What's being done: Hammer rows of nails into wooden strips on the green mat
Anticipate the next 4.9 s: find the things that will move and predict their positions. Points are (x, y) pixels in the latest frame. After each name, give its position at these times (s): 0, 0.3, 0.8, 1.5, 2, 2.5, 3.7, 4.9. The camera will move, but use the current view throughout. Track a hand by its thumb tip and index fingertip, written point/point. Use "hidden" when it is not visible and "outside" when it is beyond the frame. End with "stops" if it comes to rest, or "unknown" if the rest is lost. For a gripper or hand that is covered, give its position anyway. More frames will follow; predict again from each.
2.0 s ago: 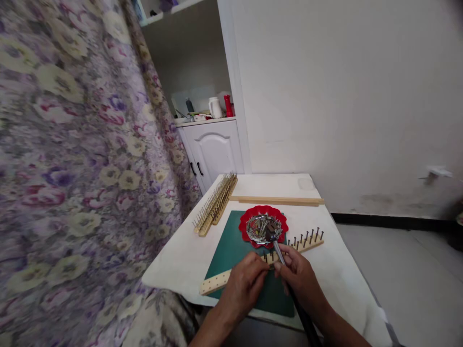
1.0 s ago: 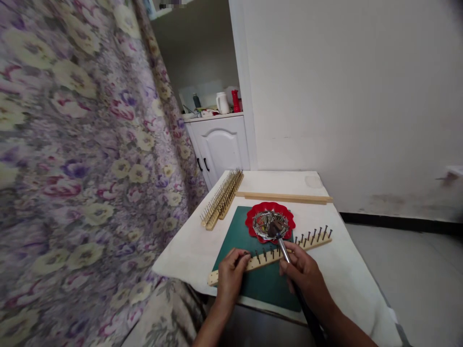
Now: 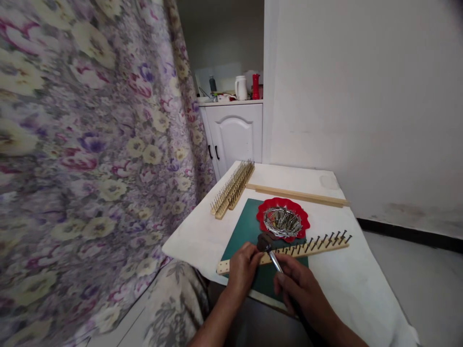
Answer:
claw hammer with black handle: (287, 287) (284, 287) (294, 288) (334, 269) (334, 264) (331, 261) (324, 272) (312, 278)
drilled wooden strip, partly nailed: (284, 255) (283, 257) (284, 256) (290, 249) stops
metal nail: hidden hidden hidden hidden hidden hidden (299, 241) (271, 249)
left hand: (260, 253)/(260, 261) (260, 253)/(260, 262) (261, 254)/(262, 257) (266, 258)/(264, 254) (259, 247)/(260, 243) (268, 215)/(270, 217) (291, 246)/(291, 250) (270, 251)/(269, 256)
right hand: (277, 272)/(271, 259) (275, 274)/(269, 261) (284, 269)/(277, 257) (323, 242)/(316, 229) (326, 238)/(318, 226) (322, 236)/(315, 225) (311, 241)/(305, 231) (299, 254)/(296, 241)

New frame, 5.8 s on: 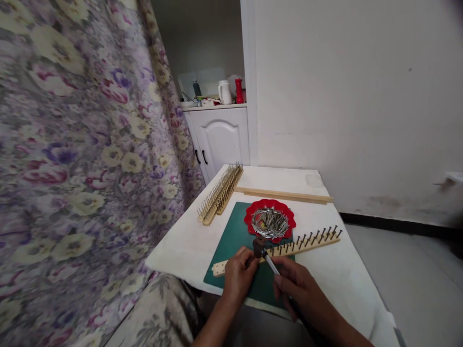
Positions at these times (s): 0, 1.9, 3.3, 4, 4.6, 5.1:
claw hammer with black handle: (285, 289) (309, 267) (286, 288) (276, 295) (308, 272) (308, 267)
left hand: (256, 258)/(256, 266) (267, 220)/(267, 223) (250, 255)/(251, 258) (250, 256)/(251, 259) (248, 236)/(251, 237) (264, 224)/(262, 226)
right hand: (275, 275)/(267, 265) (298, 241)/(293, 235) (275, 268)/(267, 258) (265, 275)/(259, 264) (297, 243)/(293, 237) (298, 241)/(294, 235)

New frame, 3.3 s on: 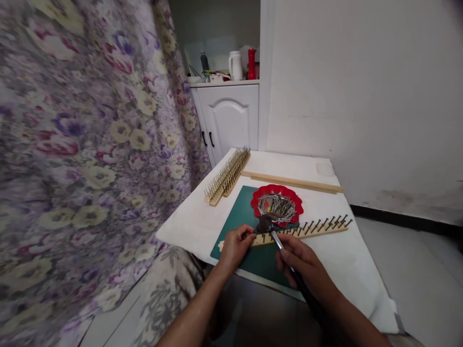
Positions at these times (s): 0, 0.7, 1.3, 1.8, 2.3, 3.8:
claw hammer with black handle: (291, 267) (281, 272) (314, 254) (315, 250) (312, 253) (302, 264)
left hand: (254, 235)/(255, 238) (254, 236)/(255, 239) (253, 217)/(256, 218) (269, 207)/(267, 209) (260, 202)/(259, 203) (273, 236)/(270, 236)
right hand: (281, 248)/(273, 239) (270, 254)/(264, 244) (305, 227)/(300, 221) (306, 225)/(301, 219) (300, 228)/(297, 220) (288, 242)/(288, 227)

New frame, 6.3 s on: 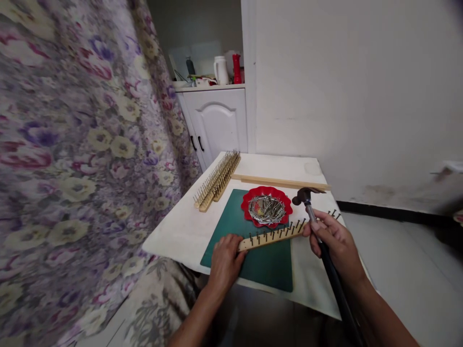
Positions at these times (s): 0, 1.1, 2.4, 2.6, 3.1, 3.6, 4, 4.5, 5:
claw hammer with black handle: (323, 251) (316, 243) (300, 259) (294, 264) (283, 267) (283, 267) (276, 272) (265, 280) (267, 270)
metal nail: hidden hidden (276, 240) (268, 246) (237, 242) (241, 241) stops
left hand: (244, 251)/(245, 242) (269, 205)/(272, 206) (269, 239)/(273, 243) (269, 245)/(269, 242) (240, 242)/(240, 241) (242, 240)/(244, 242) (243, 240)/(245, 242) (242, 242)/(243, 247) (242, 242)/(244, 243)
right hand: (313, 223)/(307, 212) (308, 219)/(301, 210) (287, 231)/(286, 220) (279, 242)/(279, 227) (270, 245)/(270, 230) (270, 242)/(270, 228) (260, 254)/(257, 240) (251, 262)/(247, 248) (255, 256)/(252, 243)

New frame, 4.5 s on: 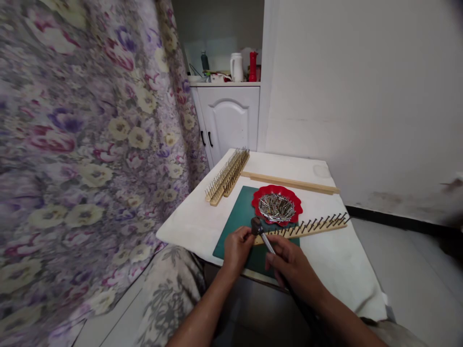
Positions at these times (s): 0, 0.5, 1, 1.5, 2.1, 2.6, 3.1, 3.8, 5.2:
claw hammer with black handle: (281, 271) (283, 262) (280, 265) (279, 264) (310, 239) (309, 243) (311, 250) (310, 257) (287, 272)
metal nail: hidden hidden hidden hidden hidden hidden (242, 214) (256, 236) (257, 239)
left hand: (253, 235)/(254, 240) (253, 236)/(255, 237) (253, 235)/(253, 242) (252, 234)/(255, 239) (272, 206)/(274, 211) (271, 204)/(272, 208) (246, 212)/(245, 213) (256, 237)/(257, 238) (257, 240)/(259, 243)
right hand: (267, 253)/(262, 241) (271, 247)/(267, 236) (268, 250)/(263, 239) (267, 249)/(263, 238) (300, 219)/(297, 213) (298, 220)/(296, 215) (298, 226)/(295, 219) (297, 233)/(293, 224) (274, 257)/(268, 245)

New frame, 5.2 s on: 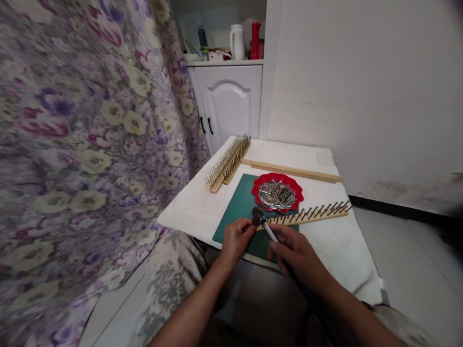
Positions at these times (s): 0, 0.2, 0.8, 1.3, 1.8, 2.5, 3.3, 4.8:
claw hammer with black handle: (284, 256) (286, 256) (281, 257) (320, 232) (325, 225) (315, 229) (301, 242) (273, 259)
metal nail: hidden hidden hidden hidden hidden (265, 171) (244, 216) (247, 222)
left hand: (255, 226)/(257, 229) (256, 226)/(258, 227) (254, 225)/(256, 228) (254, 201)/(256, 203) (278, 185)/(277, 187) (269, 177)/(267, 175) (246, 218)/(245, 218) (247, 223)/(247, 227)
right hand: (271, 242)/(265, 231) (274, 240)/(268, 228) (268, 240)/(263, 231) (309, 208)/(305, 202) (315, 202)/(311, 198) (305, 205)/(303, 201) (289, 219)/(286, 210) (259, 241)/(253, 229)

